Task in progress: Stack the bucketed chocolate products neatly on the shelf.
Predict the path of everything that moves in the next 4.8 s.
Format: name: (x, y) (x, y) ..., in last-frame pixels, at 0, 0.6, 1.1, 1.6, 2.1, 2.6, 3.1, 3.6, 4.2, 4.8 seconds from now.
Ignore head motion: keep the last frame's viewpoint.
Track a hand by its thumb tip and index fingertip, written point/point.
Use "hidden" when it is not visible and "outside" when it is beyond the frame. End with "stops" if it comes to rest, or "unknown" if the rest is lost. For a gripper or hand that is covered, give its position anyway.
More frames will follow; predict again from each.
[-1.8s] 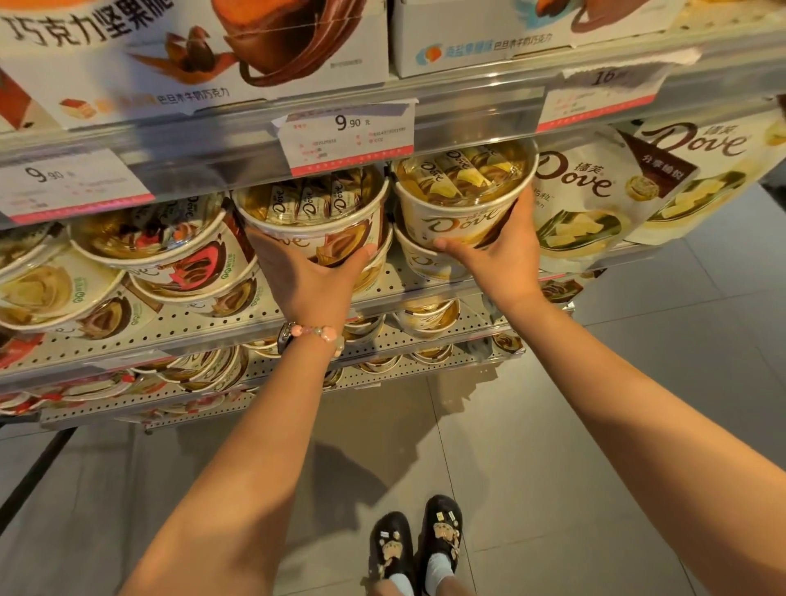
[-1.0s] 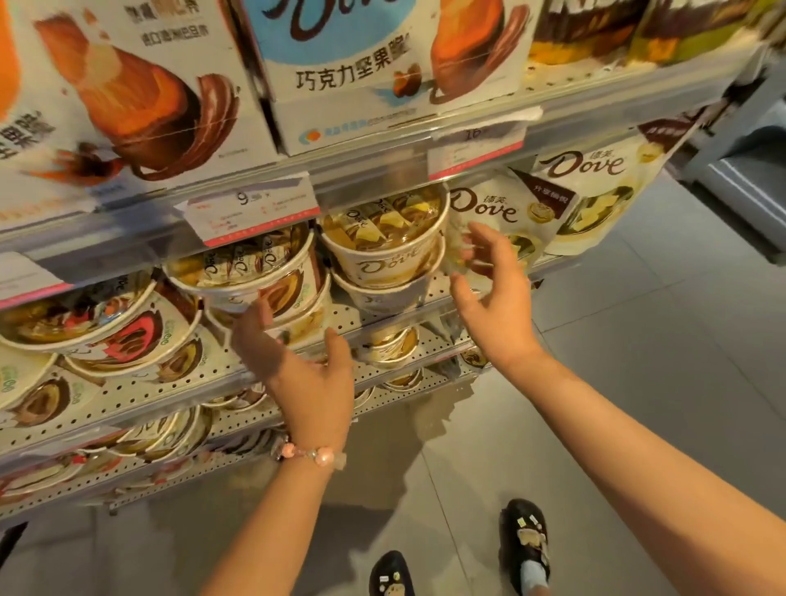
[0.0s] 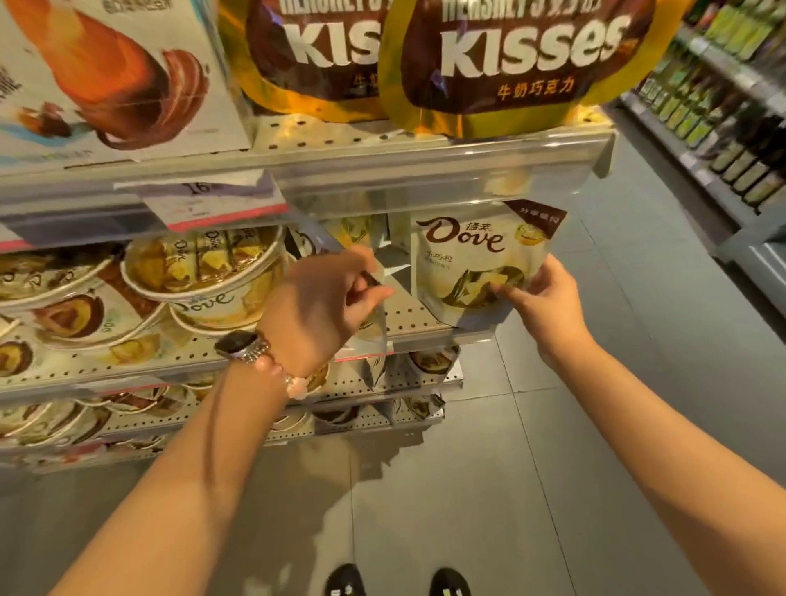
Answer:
white and yellow Dove pouch: (350, 276) (356, 262) (360, 266) (358, 265) (359, 262) (358, 265) (360, 258) stops
white and brown Dove pouch: (432, 361) (432, 361) (432, 361) (432, 361) (432, 361) (432, 361) (432, 361) (431, 352) (433, 340) (435, 342)
left hand: (394, 284)/(376, 280) (423, 247)/(403, 220) (384, 320)/(319, 282) (400, 313)/(306, 266) (405, 303)/(306, 287) (404, 310)/(308, 295) (378, 370)/(353, 350) (405, 371)/(370, 346) (379, 365)/(359, 347) (385, 377)/(347, 367)
right hand: (492, 283)/(507, 253) (506, 263)/(501, 248) (505, 269)/(501, 253) (482, 295)/(497, 261) (477, 293)/(495, 254) (473, 288)/(499, 250) (473, 336)/(518, 302) (415, 367)/(452, 335) (426, 354)/(449, 337) (431, 367)/(478, 342)

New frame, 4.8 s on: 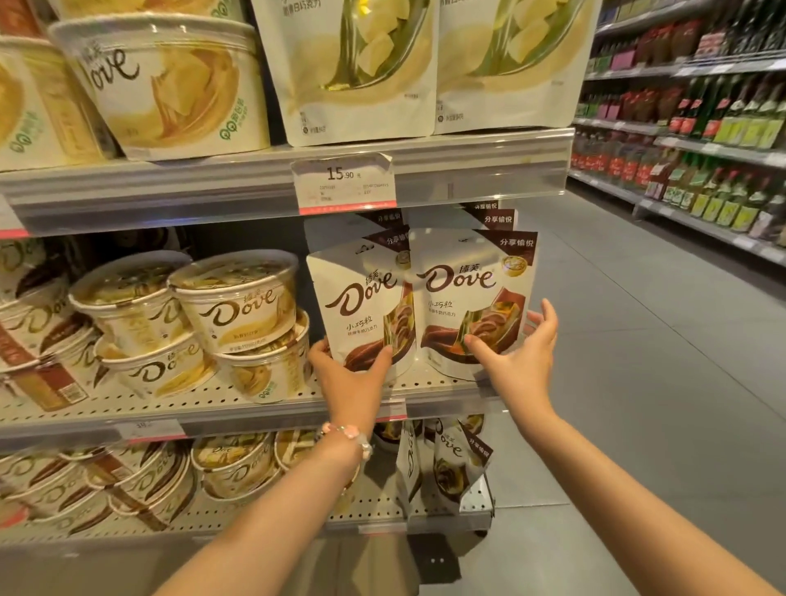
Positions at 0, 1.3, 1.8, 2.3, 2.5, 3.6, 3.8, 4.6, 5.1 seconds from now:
white and brown Dove pouch: (457, 461) (457, 461) (457, 461) (452, 458) (458, 457) (474, 458) (468, 462) stops
left hand: (391, 352)/(334, 336) (374, 375)/(322, 343) (413, 459)/(389, 451) (405, 450)/(403, 451) (396, 440)/(397, 443) (387, 430)/(387, 421) (388, 436)/(394, 437) (385, 442)/(386, 433) (365, 458)/(361, 435)
right hand: (465, 335)/(538, 296) (466, 344)/(528, 297) (498, 424)/(506, 422) (468, 444)/(469, 429) (473, 433)/(468, 430) (488, 453)/(482, 444) (482, 456)/(473, 447) (488, 459)/(486, 449) (491, 464)/(503, 452)

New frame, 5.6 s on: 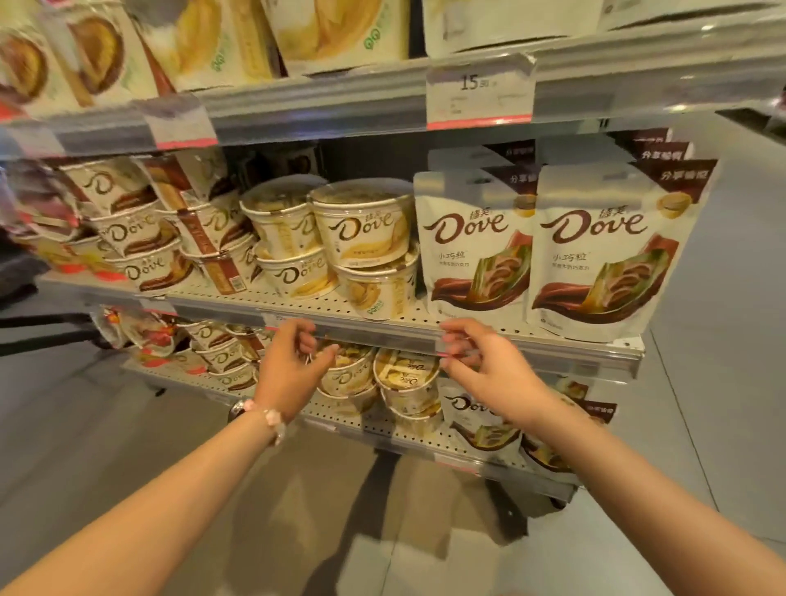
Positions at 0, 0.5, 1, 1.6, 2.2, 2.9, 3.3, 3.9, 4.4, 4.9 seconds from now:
yellow Dove white chocolate tub: (298, 270) (300, 269) (308, 271) (304, 277) (303, 274) (300, 273) (298, 272) (291, 275) (287, 274) (276, 274)
yellow Dove white chocolate tub: (364, 221) (368, 221) (375, 224) (382, 225) (377, 223) (374, 225) (378, 225) (378, 227) (384, 227) (372, 227)
yellow Dove white chocolate tub: (377, 288) (370, 283) (367, 284) (371, 282) (364, 281) (359, 282) (362, 282) (362, 285) (366, 282) (350, 282)
left hand: (337, 346)/(319, 330) (311, 285)/(254, 248) (303, 286)/(280, 255) (290, 292)/(281, 251) (303, 293)/(271, 250) (295, 288)/(273, 247) (300, 286)/(268, 257) (296, 290)/(251, 254) (305, 288)/(259, 263) (287, 282)/(241, 249)
right hand: (441, 360)/(435, 325) (351, 302)/(414, 267) (344, 300)/(412, 273) (341, 290)/(414, 283) (340, 300)/(412, 274) (353, 300)/(400, 266) (342, 297)/(410, 272) (348, 304)/(409, 274) (342, 290)/(422, 279) (348, 290)/(416, 272)

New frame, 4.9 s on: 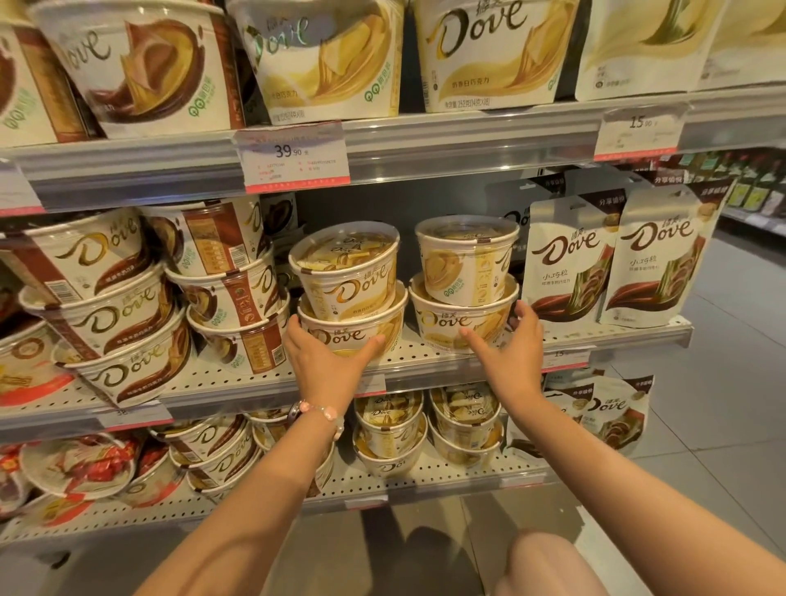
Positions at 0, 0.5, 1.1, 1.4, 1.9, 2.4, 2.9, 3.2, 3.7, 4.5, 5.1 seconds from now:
yellow Dove white chocolate tub: (346, 269) (346, 267) (349, 268) (347, 266) (345, 269) (341, 269) (341, 269) (341, 270) (342, 268) (340, 267) (326, 271)
left hand: (381, 335)/(294, 309) (375, 298)/(301, 272) (372, 303)/(293, 268) (382, 294)/(305, 273) (369, 300)/(305, 266) (378, 298)/(298, 272) (372, 302)/(299, 271) (374, 302)/(300, 271) (366, 303)/(303, 267) (370, 303)/(294, 268) (406, 457)/(355, 427)
right hand: (459, 328)/(517, 297) (440, 293)/(508, 253) (437, 298)/(493, 265) (436, 296)/(490, 254) (429, 291)/(512, 250) (439, 295)/(509, 251) (428, 287)/(509, 255) (435, 290)/(513, 255) (437, 293)/(508, 247) (457, 308)/(518, 257) (488, 437)/(503, 412)

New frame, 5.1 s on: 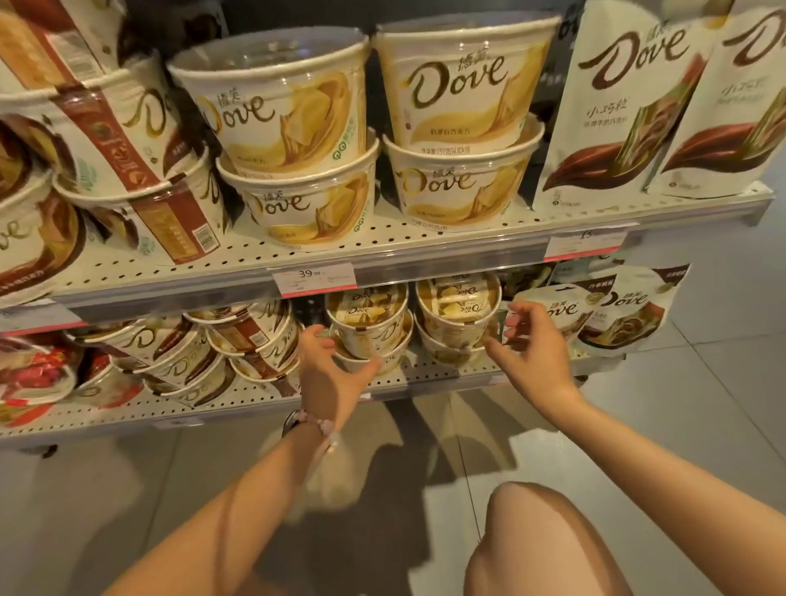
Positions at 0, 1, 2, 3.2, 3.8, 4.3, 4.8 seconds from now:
left hand: (384, 359)/(324, 327) (385, 346)/(339, 315) (375, 340)/(332, 311) (387, 345)/(336, 316) (396, 335)/(325, 322) (387, 346)/(339, 315) (387, 346)/(338, 317)
right hand: (483, 337)/(504, 308) (435, 336)/(475, 301) (423, 335)/(484, 297) (425, 335)/(492, 300) (438, 340)/(491, 301) (436, 338)/(494, 305) (440, 333)/(497, 309)

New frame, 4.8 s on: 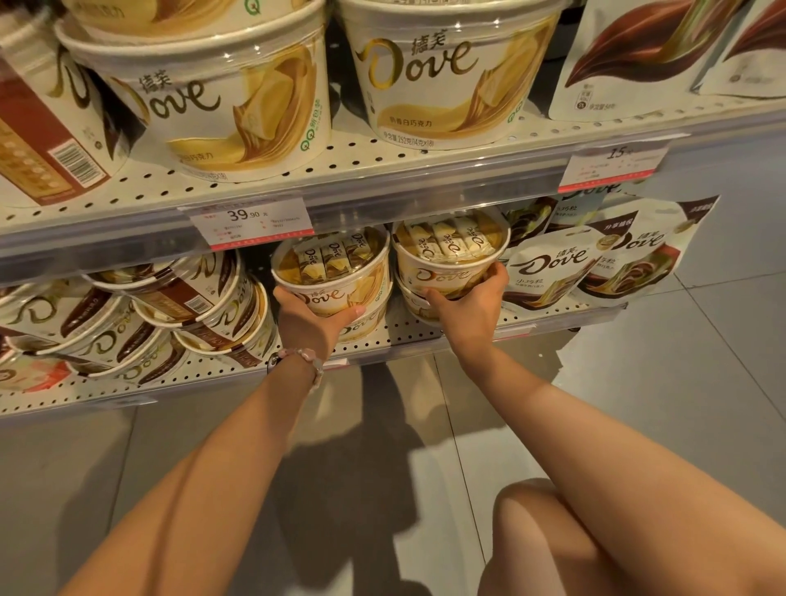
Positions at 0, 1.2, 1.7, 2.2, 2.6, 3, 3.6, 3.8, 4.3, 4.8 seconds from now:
yellow Dove white chocolate tub: (354, 320) (348, 320) (339, 328) stops
left hand: (362, 307)/(302, 274) (315, 318)/(319, 319) (294, 324)/(289, 306) (340, 326)/(295, 293) (358, 305)/(277, 267) (357, 303)/(277, 272) (357, 306)/(283, 272) (355, 306)/(284, 271) (345, 312)/(297, 267) (348, 308)/(282, 271)
right hand: (424, 289)/(490, 258) (466, 300)/(481, 287) (474, 299)/(475, 282) (470, 294)/(475, 289) (427, 304)/(486, 243) (417, 296)/(492, 248) (423, 306)/(478, 253) (424, 307)/(473, 257) (426, 310)/(465, 255) (426, 307)/(466, 251)

